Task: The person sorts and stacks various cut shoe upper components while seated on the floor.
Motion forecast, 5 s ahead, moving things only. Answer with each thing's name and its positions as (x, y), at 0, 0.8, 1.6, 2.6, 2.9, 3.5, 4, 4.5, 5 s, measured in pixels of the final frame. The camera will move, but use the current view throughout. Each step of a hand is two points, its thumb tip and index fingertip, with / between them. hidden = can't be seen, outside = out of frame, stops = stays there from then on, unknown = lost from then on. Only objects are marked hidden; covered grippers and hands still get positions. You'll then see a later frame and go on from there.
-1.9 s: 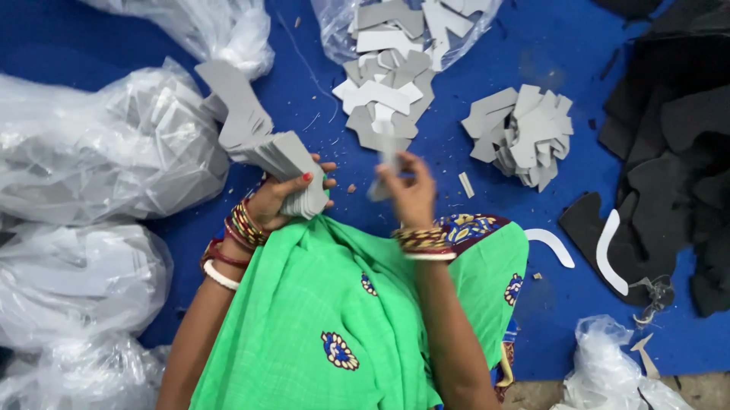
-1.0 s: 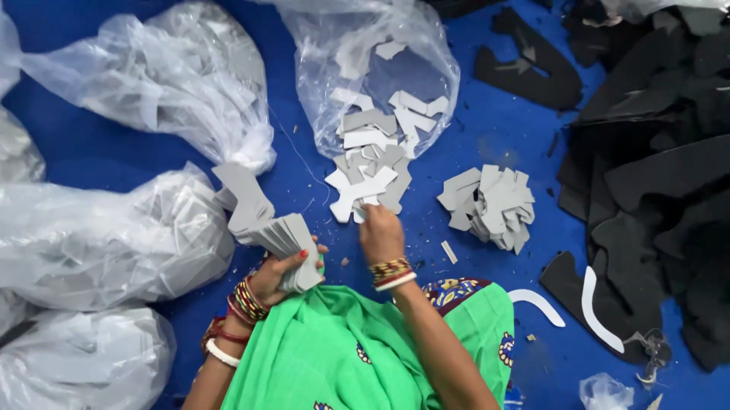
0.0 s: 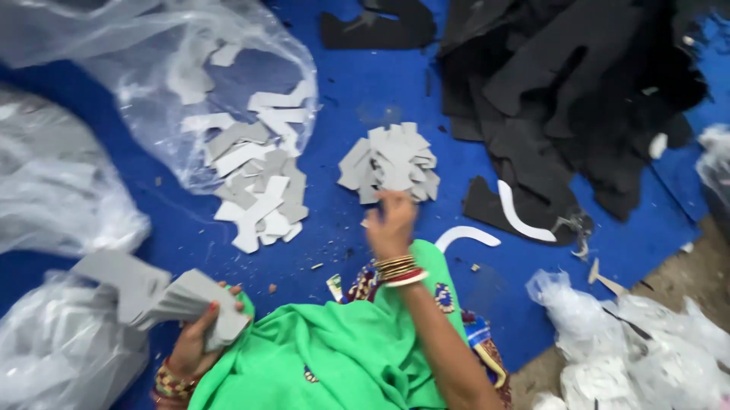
fanned stack of grey cut pieces: (205, 305) (197, 311) (178, 322) (169, 324) (168, 325) (163, 328) (157, 330) (161, 331) (154, 338)
white angled cut piece: hidden hidden (280, 237) (261, 242) (275, 236) (156, 320) hidden hidden hidden
grey cut piece: hidden hidden hidden hidden hidden (265, 236) (271, 227) (357, 159) hidden
left hand: (215, 305)/(223, 287) (208, 310)/(219, 291) (192, 317)/(203, 297) (187, 320)/(196, 292) (188, 323)/(194, 293) (183, 323)/(187, 294) (176, 325)/(183, 299) (178, 326)/(185, 300) (173, 330)/(179, 305)
right hand: (372, 213)/(377, 196) (272, 253)/(269, 220) (265, 280)/(272, 249) (208, 311)/(202, 290) (279, 258)/(291, 235) (206, 322)/(210, 308) (291, 250)/(292, 233) (363, 169)/(377, 155) (273, 192)/(273, 185)

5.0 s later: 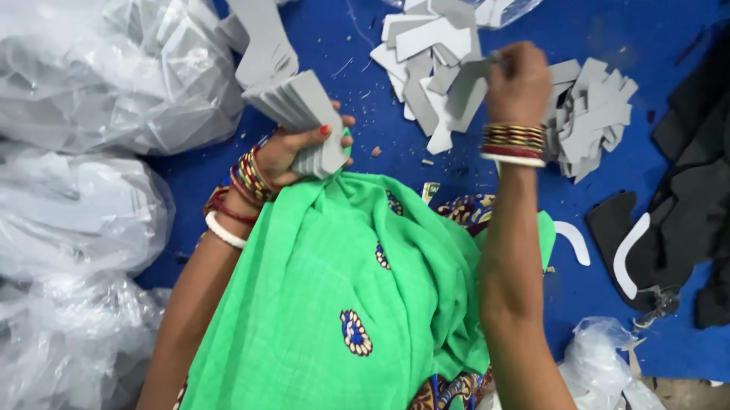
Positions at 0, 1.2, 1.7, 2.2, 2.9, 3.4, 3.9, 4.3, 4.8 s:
pale grey cut piece: hidden hidden (462, 77) (671, 57) hidden hidden hidden hidden hidden
white angled cut piece: (438, 125) (438, 125) (438, 125) (438, 125) (452, 112) (589, 100) hidden hidden hidden
grey angled cut piece: (419, 96) (419, 96) (419, 96) (419, 96) (419, 96) (419, 96) (384, 93) (394, 119) (409, 136)
right hand: (496, 64)/(505, 57) (499, 88)/(505, 71) (467, 94)/(478, 65) (648, 104)/(655, 103) (469, 136)/(472, 127) (543, 119)/(582, 113) (403, 106)/(410, 86) (391, 159)/(402, 126) (426, 120)/(428, 95)

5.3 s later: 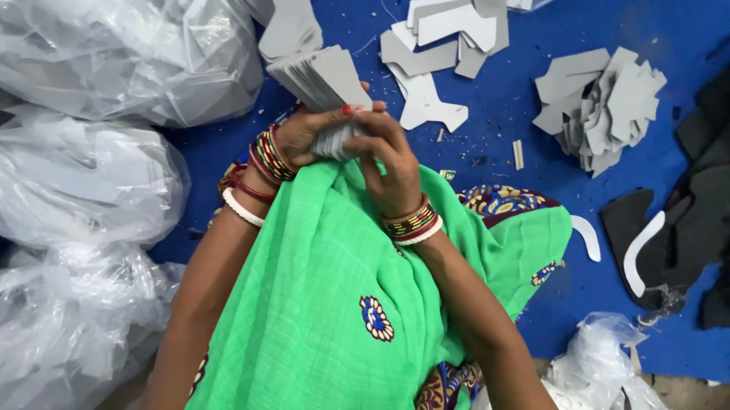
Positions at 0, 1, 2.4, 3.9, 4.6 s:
fanned stack of grey cut pieces: (328, 97) (321, 98) (311, 102) (314, 100) (329, 102)
grey angled cut piece: (413, 57) (414, 98) hidden hidden hidden
white angled cut piece: hidden hidden (425, 109) (425, 109) (402, 89)
left hand: (345, 107)/(362, 89) (342, 106)/(358, 92) (337, 115)/(350, 95) (337, 112)/(347, 92) (355, 119)/(366, 100)
right hand: (358, 152)/(348, 146) (414, 130)/(413, 119) (472, 110)/(480, 103) (452, 122)/(468, 115) (415, 141)/(414, 126)

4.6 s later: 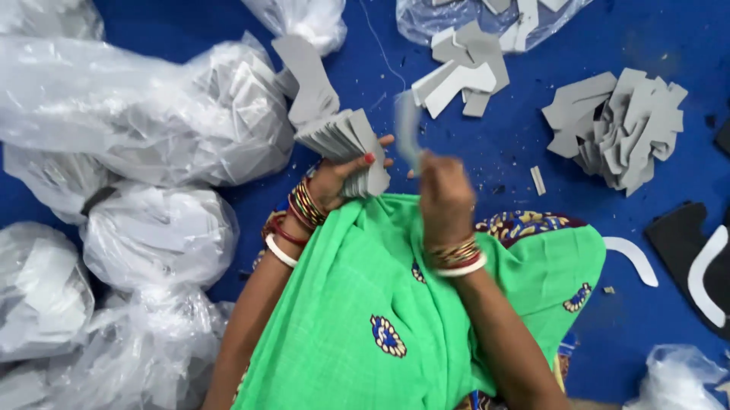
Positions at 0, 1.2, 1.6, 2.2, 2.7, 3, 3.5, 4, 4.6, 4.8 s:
fanned stack of grey cut pieces: (348, 148) (354, 156) (353, 153) (354, 154) (356, 154) (354, 163) (347, 151) (353, 151) (327, 138) (339, 127)
white L-shaped cut piece: (460, 83) (568, 96) hidden hidden hidden hidden hidden hidden hidden hidden
grey angled cut piece: hidden (458, 130) (443, 122) (467, 122) (378, 153) hidden hidden hidden hidden hidden
white angled cut piece: hidden hidden hidden hidden (481, 125) (460, 125) (457, 121) (678, 88) (722, 71) (722, 71)
grey angled cut piece: hidden (517, 96) (517, 96) (517, 96) (517, 96) (517, 96) (517, 96) (517, 96) (626, 96) outside
left hand: (372, 159)/(381, 141) (374, 161)/(376, 145) (372, 161)/(372, 143) (377, 160)/(377, 143) (374, 165)/(378, 150) (376, 170)/(384, 154) (366, 155)/(384, 158) (369, 154)/(387, 159) (342, 141)/(363, 148) (352, 128)/(365, 135)
right hand: (428, 171)/(424, 157) (563, 120)/(560, 116) (448, 135)/(460, 112) (479, 125)/(484, 121) (393, 153)/(389, 147) (453, 145)/(473, 116) (467, 132)/(468, 120) (609, 111)/(673, 106) (625, 96)/(626, 82) (695, 127)/(676, 119)

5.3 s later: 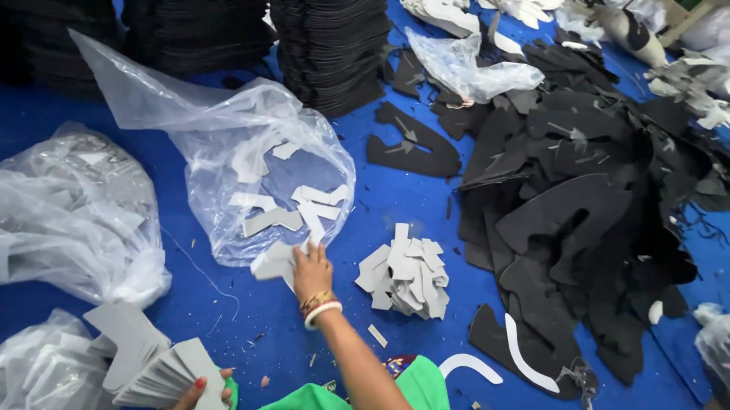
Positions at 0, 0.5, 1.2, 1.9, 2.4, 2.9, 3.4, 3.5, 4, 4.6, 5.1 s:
fanned stack of grey cut pieces: (177, 376) (166, 374) (171, 381) (169, 384) (159, 391) (160, 389) (157, 381) (154, 382) (152, 392) stops
grey cut piece: (281, 257) (276, 307) (289, 305) (238, 318) (357, 246) (366, 249) hidden hidden hidden hidden hidden
white angled cut piece: hidden hidden hidden hidden (259, 319) (272, 316) (174, 353) (165, 369) hidden hidden hidden
grey angled cut piece: hidden hidden hidden hidden (232, 332) (232, 332) (232, 332) (232, 332) (230, 325) (342, 255) hidden
left hand: (206, 375)/(226, 373) (196, 368)/(219, 364) (192, 378)/(219, 371) (180, 385)/(205, 381) (173, 385)/(196, 377) (173, 383)/(192, 373) (171, 376)/(193, 369) (167, 381)/(182, 371) (168, 391)/(178, 366) (171, 382)/(198, 370) (165, 387)/(181, 368)
right hand: (295, 272)/(294, 251) (280, 330)/(289, 306) (302, 321)/(306, 307) (235, 340)/(230, 345) (350, 269)/(337, 259) (276, 299)/(275, 290) (207, 375)/(198, 369) (197, 397)/(187, 392) (232, 334)/(238, 308) (350, 259)/(348, 252) (259, 335)/(268, 314)

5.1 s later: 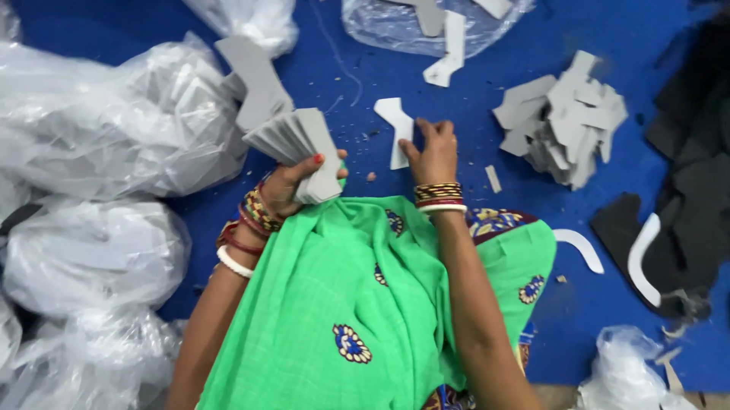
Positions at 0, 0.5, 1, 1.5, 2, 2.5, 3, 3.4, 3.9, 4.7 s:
fanned stack of grey cut pieces: (302, 150) (307, 149) (326, 159) (283, 132) (250, 78) (297, 94) stops
white angled cut piece: (398, 130) (385, 121) (334, 163) hidden hidden hidden hidden hidden hidden hidden
bunch of loose grey and white cut pieces: outside outside outside outside outside outside outside outside outside (414, 97)
open clear plastic bag: (433, 23) (433, 23) (433, 23) (433, 23) (433, 23) (433, 23) (433, 23) (433, 23) outside outside
left hand: (320, 159)/(333, 145) (322, 157)/(341, 150) (336, 166)/(347, 149) (260, 131)/(294, 115) (230, 104)/(230, 94) (211, 108)/(181, 106) (198, 129)/(187, 111) (358, 2)/outside outside outside
right hand: (406, 143)/(422, 124) (400, 119)/(399, 109) (362, 184)/(340, 168) (288, 161)/(295, 109) (225, 118)/(232, 79) (407, 33)/(408, 28) outside outside outside (455, 32)/outside

